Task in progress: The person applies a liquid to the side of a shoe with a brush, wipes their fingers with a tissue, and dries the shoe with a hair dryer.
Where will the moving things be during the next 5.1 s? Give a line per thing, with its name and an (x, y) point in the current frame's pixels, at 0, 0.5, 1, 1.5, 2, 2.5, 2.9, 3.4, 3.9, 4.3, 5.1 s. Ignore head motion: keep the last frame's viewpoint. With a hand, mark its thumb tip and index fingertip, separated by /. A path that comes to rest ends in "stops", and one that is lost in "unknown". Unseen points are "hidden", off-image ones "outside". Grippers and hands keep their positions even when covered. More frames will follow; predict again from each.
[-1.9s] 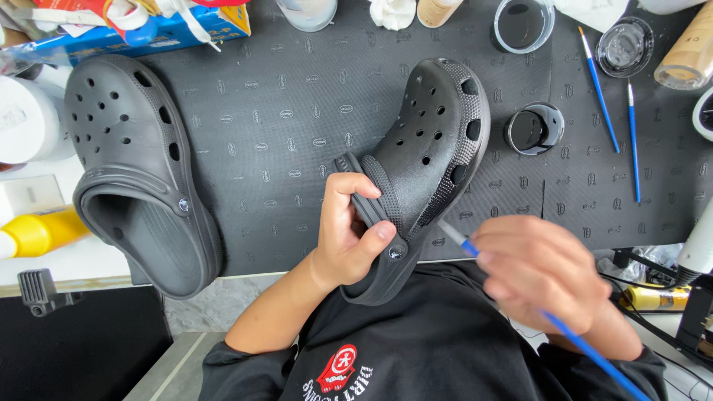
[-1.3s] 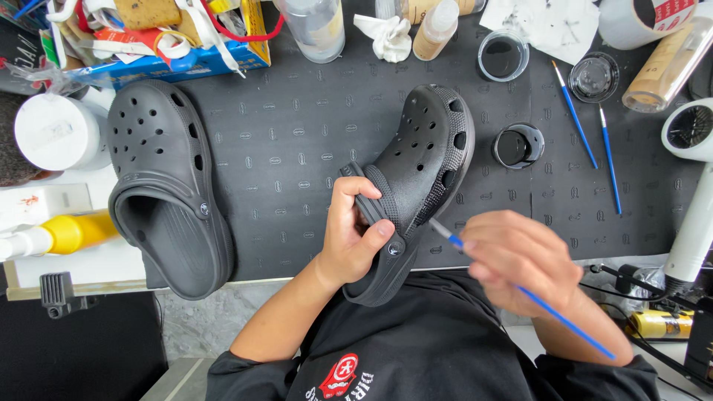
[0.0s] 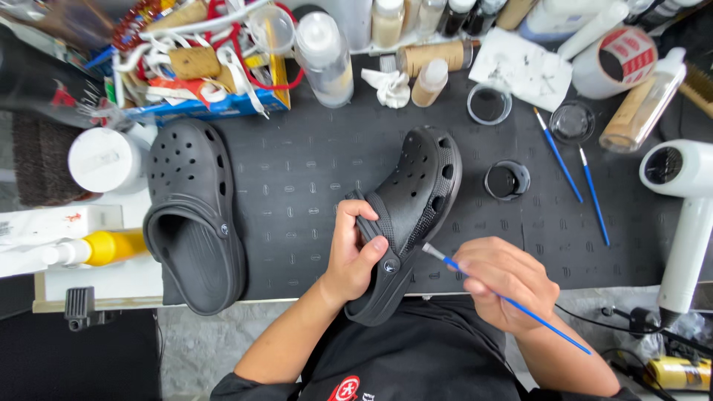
black clog shoe: (405, 221) (403, 224) (403, 220) (402, 218) (403, 218) (403, 217) (403, 221) (400, 224) (391, 238) (400, 217) (400, 217)
blue flat-tipped paintbrush: (506, 299) (495, 301) (484, 296) (505, 301) (505, 268) (506, 268) (523, 253) (518, 244) (537, 220) (550, 201) (580, 192)
left hand: (383, 241)/(372, 216) (383, 236)/(372, 212) (382, 234)/(373, 210) (381, 233)/(372, 209) (382, 230)/(372, 207) (381, 229)/(372, 205) (378, 229)/(370, 206) (372, 231)/(366, 209) (353, 240)/(351, 212) (434, 32)/outside outside
right hand: (464, 276)/(467, 260) (455, 280)/(457, 270) (446, 276)/(451, 270) (467, 280)/(464, 267) (470, 252)/(465, 248) (469, 256)/(466, 250) (492, 237)/(478, 237) (489, 236)/(475, 234) (541, 211)/(514, 220) (560, 190)/(530, 199) (587, 182)/(557, 193)

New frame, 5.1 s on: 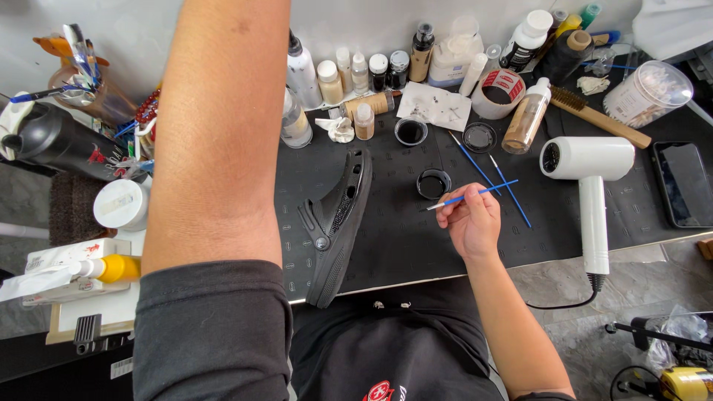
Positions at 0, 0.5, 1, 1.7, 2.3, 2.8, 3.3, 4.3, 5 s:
blue flat-tipped paintbrush: (472, 195) (476, 195) (475, 199) (476, 206) (455, 182) (454, 146) (473, 185) (364, 250) (380, 231)
left hand: (340, 30)/(337, 21) (329, 38)/(324, 32) (309, 61)/(304, 60) (281, 66)/(274, 67) unknown
right hand: (474, 186)/(458, 199) (478, 186)/(461, 199) (480, 190)/(463, 204) (483, 195)/(464, 209) (442, 172)/(440, 163) (458, 134)/(462, 128) (459, 198)/(443, 188) (340, 247)/(346, 232) (356, 226)/(357, 226)

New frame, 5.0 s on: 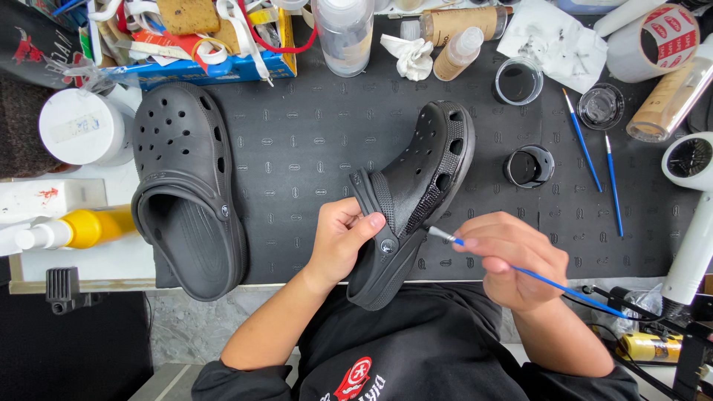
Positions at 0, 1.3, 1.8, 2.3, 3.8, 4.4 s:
blue flat-tipped paintbrush: (524, 272) (519, 296) (505, 294) (509, 301) (527, 275) (526, 299)
left hand: (378, 218)/(390, 214) (374, 215)/(393, 204) (366, 213)/(393, 208) (360, 211)/(394, 225) (374, 216)/(391, 241) (376, 221)/(388, 241)
right hand: (487, 256)/(472, 238) (488, 274)/(479, 246) (468, 271)/(467, 251) (467, 278)/(471, 254) (476, 255)/(474, 245) (469, 270)/(468, 253)

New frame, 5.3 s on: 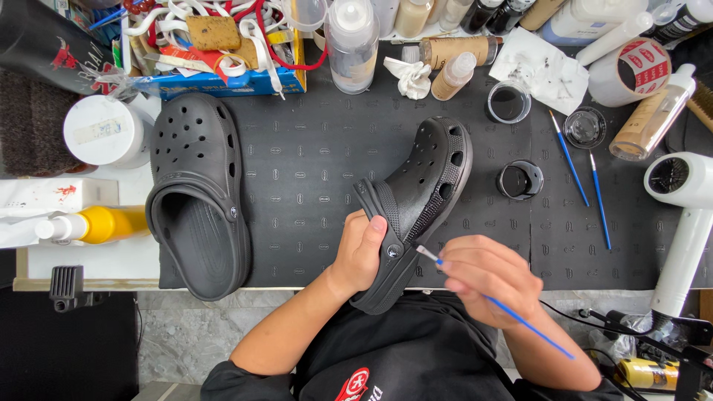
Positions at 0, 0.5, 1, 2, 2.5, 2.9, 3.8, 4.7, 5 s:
blue flat-tipped paintbrush: (494, 301) (493, 290) (493, 300) (501, 296) (479, 293) (480, 293) (477, 289) stops
right hand: (444, 277)/(450, 259) (446, 267)/(450, 255) (447, 272)/(453, 260) (452, 271)/(455, 257) (437, 271)/(443, 256) stops

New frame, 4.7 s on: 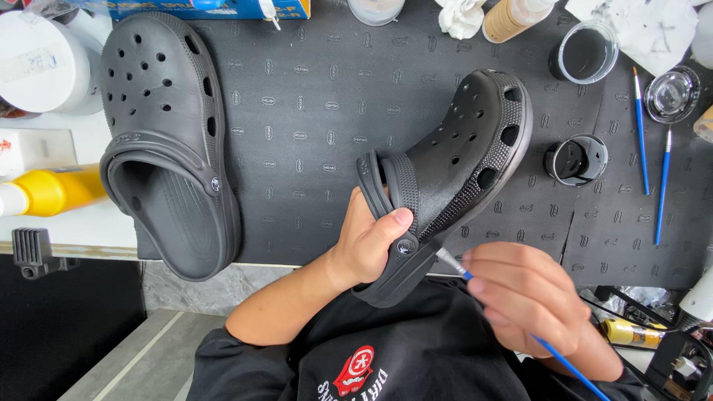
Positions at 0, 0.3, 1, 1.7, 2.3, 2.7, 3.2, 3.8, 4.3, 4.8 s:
black clog shoe: (441, 187) (442, 188) (457, 193) (457, 193) (455, 191) (454, 189) (458, 190) stops
blue flat-tipped paintbrush: (526, 330) (528, 332) (574, 310) (576, 299) (554, 317) (539, 324) (573, 313) (586, 283) (602, 277) (601, 286)
left hand: (405, 213)/(399, 226) (406, 215)/(400, 228) (422, 235)/(405, 242) (421, 236)/(409, 243) (416, 234)/(403, 243) (410, 231)/(402, 241) (416, 234)/(420, 234) (418, 238)/(419, 240) (419, 238)/(428, 233) (424, 240)/(434, 230)
right hand: (483, 290)/(480, 270) (480, 301)/(480, 275) (533, 296)/(516, 265) (531, 280)/(516, 255) (505, 298)/(499, 270) (497, 308)/(491, 275) (527, 289)/(524, 261) (519, 274)/(525, 239) (536, 262)/(534, 234) (537, 264)/(542, 240)

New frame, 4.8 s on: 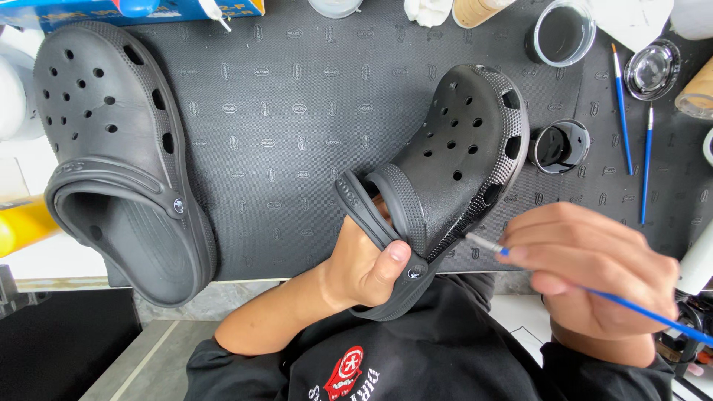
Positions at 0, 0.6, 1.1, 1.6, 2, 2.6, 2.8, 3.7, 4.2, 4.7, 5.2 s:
black clog shoe: (440, 192) (441, 193) (440, 193) (438, 192) (436, 194) (428, 192) (423, 193) (423, 217) (423, 204) (423, 196) (428, 193)
blue flat-tipped paintbrush: (588, 291) (613, 266) (633, 206) (646, 183) (633, 276) (571, 334) (581, 314) (557, 327) (519, 339) (524, 339) (575, 302)
left hand: (404, 246)/(416, 231) (402, 247)/(411, 231) (405, 244)/(416, 230) (400, 243)/(411, 234) (398, 243)/(420, 223) (387, 233)/(403, 226) (385, 234)/(403, 220) (384, 236)/(418, 220) (380, 232)/(399, 233) (379, 234)/(401, 228) (383, 241)/(407, 222)
right hand: (519, 271)/(526, 240) (542, 237)/(540, 218) (563, 181)/(560, 183) (615, 169)/(585, 158) (573, 246)/(558, 213) (511, 299)/(513, 262) (524, 281)/(523, 246) (514, 289)/(512, 262) (470, 293)/(477, 273) (475, 306)/(485, 275) (528, 264)/(522, 236)

